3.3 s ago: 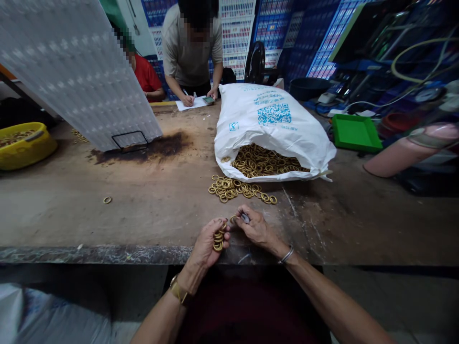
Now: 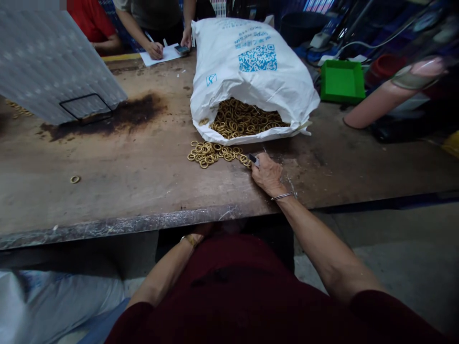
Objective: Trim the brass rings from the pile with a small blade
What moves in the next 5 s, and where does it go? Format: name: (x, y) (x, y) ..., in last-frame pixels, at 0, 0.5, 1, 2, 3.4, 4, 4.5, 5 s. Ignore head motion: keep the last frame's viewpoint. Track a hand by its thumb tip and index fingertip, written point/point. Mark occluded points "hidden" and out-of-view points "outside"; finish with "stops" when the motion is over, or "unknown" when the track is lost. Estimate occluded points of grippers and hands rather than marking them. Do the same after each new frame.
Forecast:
small trimming blade: (254, 161) (254, 161) (258, 170) (235, 176) (224, 191) (231, 175) (252, 162) (252, 167)
brass ring: (249, 164) (249, 165) (247, 170) (225, 187) (213, 185) (215, 187) (205, 217) hidden
brass ring: hidden hidden hidden (247, 161) (247, 161) (247, 161) (245, 162) (240, 169)
right hand: (255, 163)/(257, 160) (254, 164)/(254, 158) (251, 169)/(249, 169) (225, 184)/(223, 185) (225, 194)/(222, 197) (234, 180)/(231, 179) (249, 164)/(252, 162) (243, 168)/(244, 166)

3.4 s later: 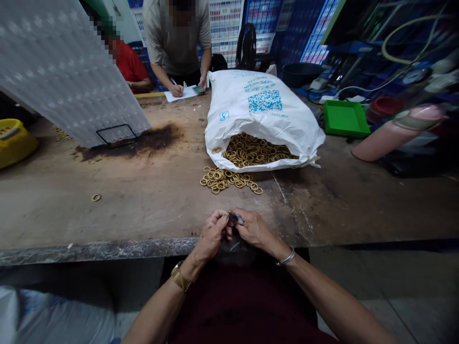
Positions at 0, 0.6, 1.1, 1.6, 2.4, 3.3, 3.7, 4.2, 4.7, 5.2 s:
small trimming blade: (236, 219) (242, 202) (263, 189) (264, 196) (248, 202) (240, 216) (240, 209) (255, 186) (244, 200) (238, 202)
brass ring: (228, 216) (231, 220) (222, 248) hidden hidden hidden hidden hidden hidden hidden
brass ring: (259, 190) (259, 190) (257, 190) (253, 198) (238, 210) (235, 212) (236, 214) hidden hidden hidden
brass ring: hidden hidden hidden hidden hidden hidden hidden (250, 188) (231, 204) (229, 211)
left hand: (228, 216)/(229, 220) (230, 220)/(231, 227) (224, 219)/(227, 216) (217, 202)/(218, 206) (241, 213)/(240, 216) (234, 214)/(234, 218) (236, 218)/(237, 224) (227, 213)/(228, 210) (227, 207)/(226, 206) (229, 210)/(230, 215)
right hand: (237, 222)/(234, 226) (246, 207)/(243, 206) (260, 192)/(263, 190) (254, 196)/(255, 194) (236, 207)/(238, 211) (242, 220)/(241, 223) (245, 213)/(241, 211) (255, 187)/(254, 186) (233, 204)/(235, 205) (229, 206)/(231, 209)

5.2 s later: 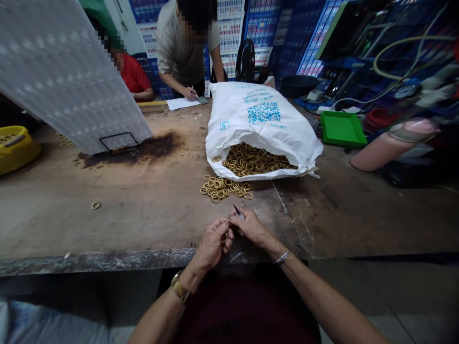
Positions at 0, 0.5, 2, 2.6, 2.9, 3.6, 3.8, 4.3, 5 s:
small trimming blade: (238, 212) (233, 225) (239, 218) (240, 215) (231, 227) (241, 206) (247, 191) (244, 196) (235, 207)
bunch of brass rings: hidden hidden hidden hidden hidden (219, 244) (216, 241) (215, 233) hidden
brass ring: hidden hidden hidden hidden hidden hidden hidden (236, 199) (226, 216)
left hand: (229, 221)/(230, 225) (227, 220)/(227, 226) (224, 220)/(225, 224) (225, 223)/(226, 226) (225, 221)/(226, 227) (223, 224)/(225, 229) (218, 219)/(219, 230) (218, 214)/(218, 222) (223, 218)/(226, 219)
right hand: (229, 217)/(231, 219) (236, 228)/(234, 232) (228, 219)/(231, 220) (233, 217)/(233, 220) (233, 230)/(230, 232) (243, 209)/(240, 205) (243, 194)/(245, 190) (240, 198)/(240, 198) (226, 215)/(227, 217)

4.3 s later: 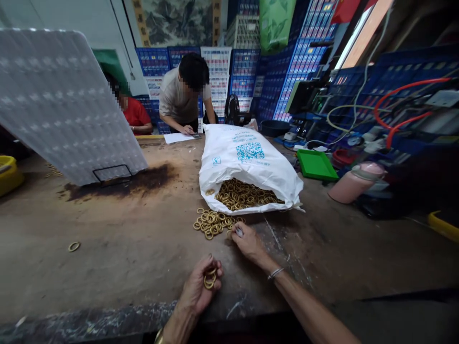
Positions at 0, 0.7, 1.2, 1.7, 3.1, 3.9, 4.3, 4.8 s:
small trimming blade: (239, 231) (231, 245) (230, 250) (227, 267) (238, 226) (232, 246) (229, 250) (227, 253)
bunch of brass rings: (209, 278) hidden hidden hidden (209, 294) hidden hidden hidden
brass ring: (230, 235) (221, 257) (220, 263) (219, 266) hidden hidden hidden hidden
left hand: (213, 255)/(213, 264) (218, 259)/(221, 260) (221, 262)/(221, 270) (216, 266)/(218, 271) (213, 272)/(216, 270) (219, 266)/(222, 261) (218, 268)/(221, 270) (217, 267)/(218, 272)
right hand: (234, 234)/(234, 233) (221, 255)/(222, 257) (221, 256)/(224, 261) (227, 271)/(226, 274) (236, 229)/(239, 226) (222, 261)/(223, 255) (218, 257)/(221, 261) (216, 263)/(219, 265)

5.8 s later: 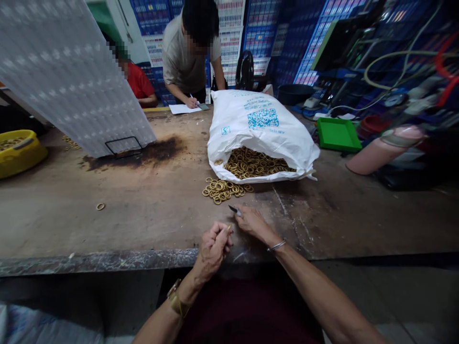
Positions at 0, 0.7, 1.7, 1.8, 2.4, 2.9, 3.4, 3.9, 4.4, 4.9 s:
small trimming blade: (235, 210) (248, 198) (235, 208) (233, 212) (235, 211) (233, 214) (232, 221) (227, 228) (243, 210) (239, 211)
brass ring: hidden hidden (230, 214) (226, 218) (224, 220) (223, 225) (223, 222) (221, 225) hidden hidden
brass ring: hidden hidden hidden hidden (241, 212) (241, 212) (241, 212) (241, 212) (236, 217) (231, 221)
left hand: (228, 226)/(229, 234) (218, 227)/(220, 228) (225, 217)/(222, 218) (226, 218)/(225, 220) (225, 222)/(226, 224) (223, 224)/(223, 229) (220, 224)/(222, 229) (220, 226)/(222, 233) (218, 226)/(219, 234) (225, 228)/(223, 222)
right hand: (238, 216)/(235, 215) (249, 201)/(248, 200) (233, 212)/(231, 211) (229, 217)/(229, 217) (226, 214)/(227, 223) (224, 218)/(225, 221) (229, 224)/(228, 227) (230, 231)/(227, 232) (241, 213)/(243, 209) (232, 220)/(233, 219)

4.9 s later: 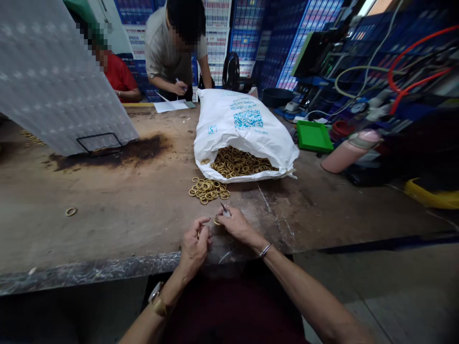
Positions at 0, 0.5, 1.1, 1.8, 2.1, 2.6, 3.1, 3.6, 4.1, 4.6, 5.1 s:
small trimming blade: (225, 210) (222, 213) (222, 213) (216, 227) (218, 214) (224, 195) (225, 207) (224, 209) (218, 209) (219, 208) (213, 221)
brass ring: (217, 221) (210, 226) (211, 226) (207, 225) (209, 227) hidden hidden hidden hidden hidden hidden
left hand: (211, 227)/(210, 221) (209, 230)/(210, 229) (212, 227)/(212, 231) (207, 225)/(208, 231) (208, 229)/(210, 235) (201, 225)/(206, 225) (205, 218)/(205, 217) (203, 214)/(204, 220) (210, 219)/(210, 221) (206, 218)/(206, 223) (207, 218)/(206, 223)
right hand: (219, 219)/(219, 218) (212, 218)/(213, 224) (211, 219)/(214, 225) (216, 231)/(214, 235) (221, 219)/(218, 217) (225, 200)/(224, 197) (214, 211)/(217, 212) (214, 215)/(214, 210) (209, 213)/(211, 215) (211, 212)/(211, 216) (214, 223)/(212, 226)

